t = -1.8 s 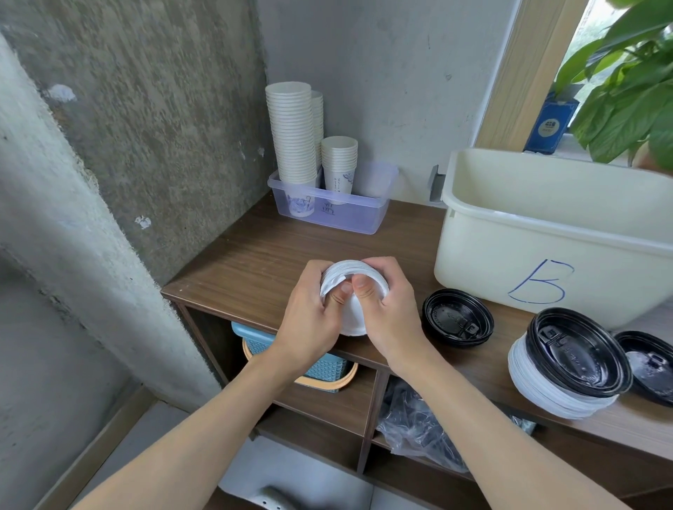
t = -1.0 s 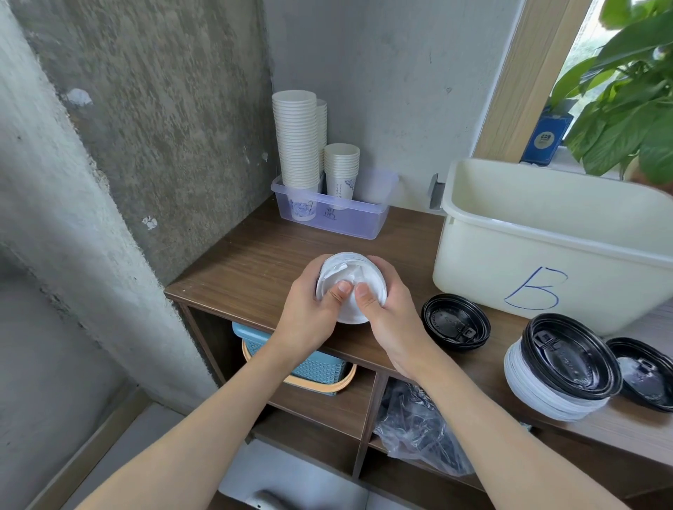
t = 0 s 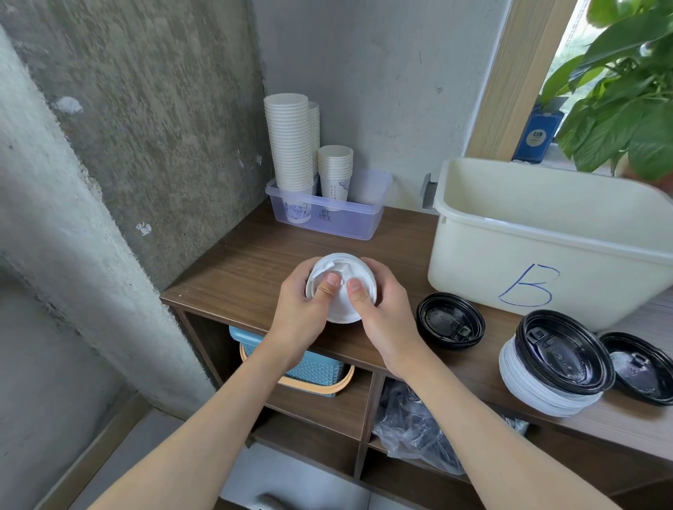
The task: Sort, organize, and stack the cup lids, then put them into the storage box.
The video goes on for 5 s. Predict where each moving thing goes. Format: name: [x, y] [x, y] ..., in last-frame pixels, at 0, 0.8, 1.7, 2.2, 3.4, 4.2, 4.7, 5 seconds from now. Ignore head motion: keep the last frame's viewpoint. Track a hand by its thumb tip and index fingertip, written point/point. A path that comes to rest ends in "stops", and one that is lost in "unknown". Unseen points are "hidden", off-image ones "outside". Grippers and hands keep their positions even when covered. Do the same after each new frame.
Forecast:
stack of white cup lids: [342, 287] [544, 66] [541, 137] [536, 136] [478, 205] [508, 196] stops
stack of white cup lids: hidden hidden [612, 211] [612, 211] [612, 211] [612, 211] [612, 211] [595, 211]
left hand: [337, 270]/[338, 262] [501, 84]/[487, 115] [514, 163]/[505, 166] [515, 150]/[512, 166] [452, 167]/[460, 170] [534, 172]/[524, 177] [577, 216]/[547, 214] [579, 215]/[546, 217]
right hand: [345, 279]/[353, 260] [470, 170]/[492, 46] [500, 200]/[508, 116] [497, 197]/[505, 120] [462, 251]/[452, 191] [549, 242]/[528, 181] [556, 267]/[532, 228] [536, 250]/[533, 236]

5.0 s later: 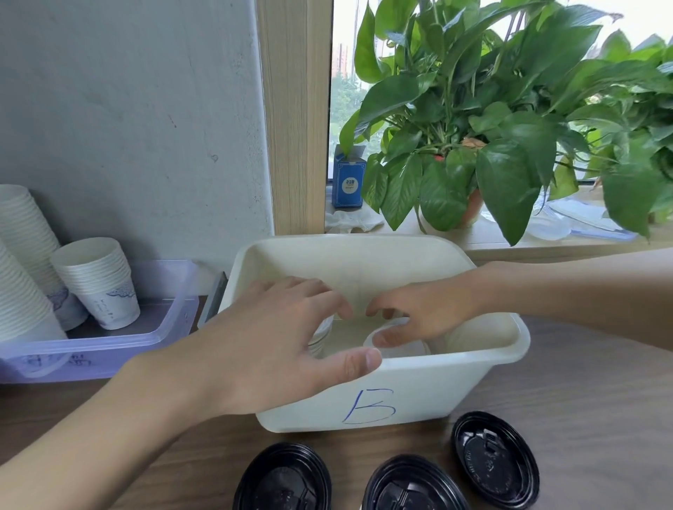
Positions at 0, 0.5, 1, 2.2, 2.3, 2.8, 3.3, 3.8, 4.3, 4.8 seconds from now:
stack of white cup lids: [400, 342] [393, 337] [393, 333] hidden hidden hidden outside hidden hidden hidden
small stack of white cup lids: hidden hidden hidden hidden hidden hidden outside [166, 489] [173, 475] [173, 475]
left hand: [383, 353]/[362, 318] [383, 352]/[361, 320] [381, 356]/[358, 320] [213, 288]/[289, 332] [147, 370]/[259, 387] outside outside/[82, 487] outside/[131, 506] outside/[137, 508] outside
right hand: [369, 339]/[366, 308] [383, 358]/[373, 316] [380, 359]/[368, 322] [265, 371]/[303, 229] [168, 509]/[214, 319] outside outside/[182, 434] [226, 448]/[210, 412] [220, 461]/[205, 447] outside/[131, 471]

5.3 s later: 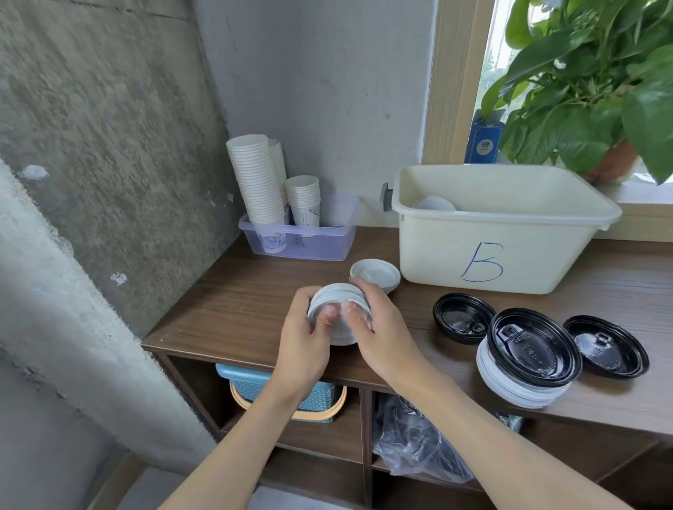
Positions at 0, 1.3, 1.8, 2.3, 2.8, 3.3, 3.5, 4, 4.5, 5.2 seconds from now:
left hand: [332, 299]/[334, 294] [352, 307]/[352, 294] [330, 302]/[339, 285] [317, 300]/[322, 294] [332, 305]/[338, 298] [341, 302]/[334, 290] [349, 301]/[339, 288] [345, 297]/[328, 298] [345, 293]/[342, 299] [349, 293]/[349, 296]
right hand: [346, 301]/[346, 277] [361, 303]/[351, 286] [351, 299]/[346, 290] [343, 301]/[344, 292] [347, 297]/[347, 290] [349, 295]/[347, 289] [355, 293]/[352, 291] [356, 293]/[354, 281] [361, 294]/[359, 293] [358, 292]/[356, 299]

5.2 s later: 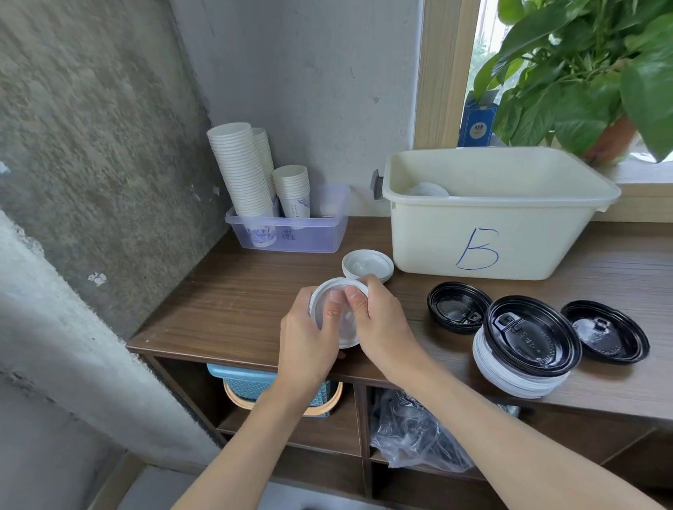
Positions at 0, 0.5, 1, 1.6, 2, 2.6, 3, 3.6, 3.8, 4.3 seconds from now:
stack of white cup lids: [340, 311] [336, 316] [337, 310] [331, 321] [327, 311] [327, 323] [322, 316] [298, 297] [297, 294] [304, 307]
small stack of white cup lids: [368, 266] [368, 266] [368, 266] [368, 266] [368, 266] [368, 266] [368, 266] [359, 282] [360, 283] [323, 283]
left hand: [340, 286]/[340, 289] [316, 287]/[334, 300] [321, 288]/[329, 290] [313, 287]/[323, 322] [300, 280]/[314, 316] [317, 282]/[319, 325] [316, 287]/[324, 290] [273, 278]/[279, 262] [268, 278]/[264, 255] [286, 270]/[304, 265]
right hand: [349, 284]/[348, 292] [343, 289]/[342, 295] [343, 286]/[341, 293] [332, 292]/[340, 308] [337, 291]/[338, 306] [332, 297]/[336, 311] [333, 289]/[328, 294] [342, 298]/[351, 279] [346, 302]/[355, 299] [315, 316]/[333, 308]

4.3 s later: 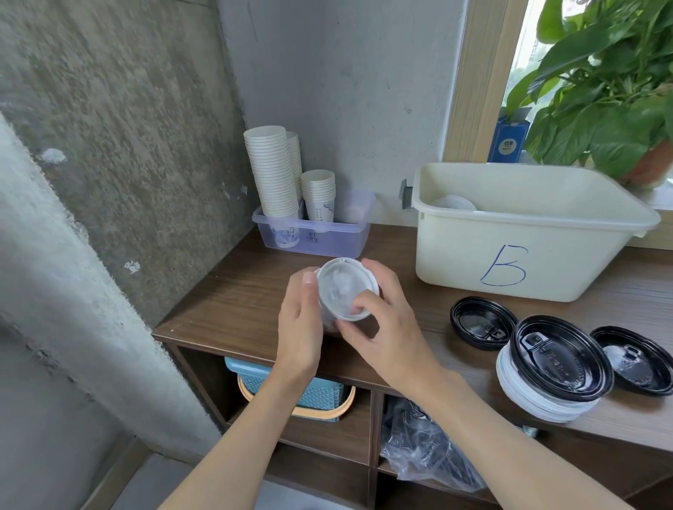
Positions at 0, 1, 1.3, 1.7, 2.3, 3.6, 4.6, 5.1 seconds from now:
stack of white cup lids: [328, 310] [355, 307] [356, 311] [350, 303] [353, 306] [352, 309] [345, 302] [355, 310]
left hand: [313, 272]/[330, 269] [347, 295]/[346, 285] [348, 299]/[344, 292] [342, 288]/[345, 282] [359, 294]/[351, 279] [352, 291]/[348, 281] [335, 290]/[331, 280] [357, 292]/[347, 288]
right hand: [338, 319]/[357, 314] [356, 292]/[357, 279] [358, 294]/[362, 289] [359, 289]/[357, 278] [361, 294]/[360, 283] [355, 291]/[359, 287] [355, 289]/[351, 280] [361, 290]/[357, 287]

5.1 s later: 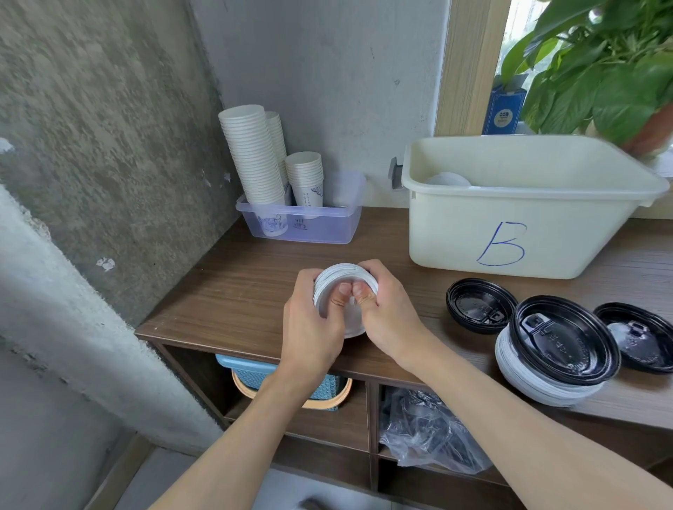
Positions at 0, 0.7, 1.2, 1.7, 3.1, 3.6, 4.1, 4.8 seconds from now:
stack of white cup lids: [346, 299] [338, 295] [344, 294] [339, 287] [343, 291] [340, 288] [418, 309] [465, 318]
left hand: [346, 279]/[336, 275] [335, 272]/[334, 266] [340, 275]/[333, 272] [332, 271]/[326, 260] [332, 276]/[331, 270] [344, 279]/[331, 263] [427, 298]/[410, 279] [474, 306]/[450, 286]
right hand: [351, 277]/[348, 274] [347, 274]/[342, 270] [353, 277]/[347, 261] [349, 272]/[344, 263] [350, 275]/[347, 269] [349, 272]/[345, 266] [494, 314]/[488, 274] [574, 326]/[560, 255]

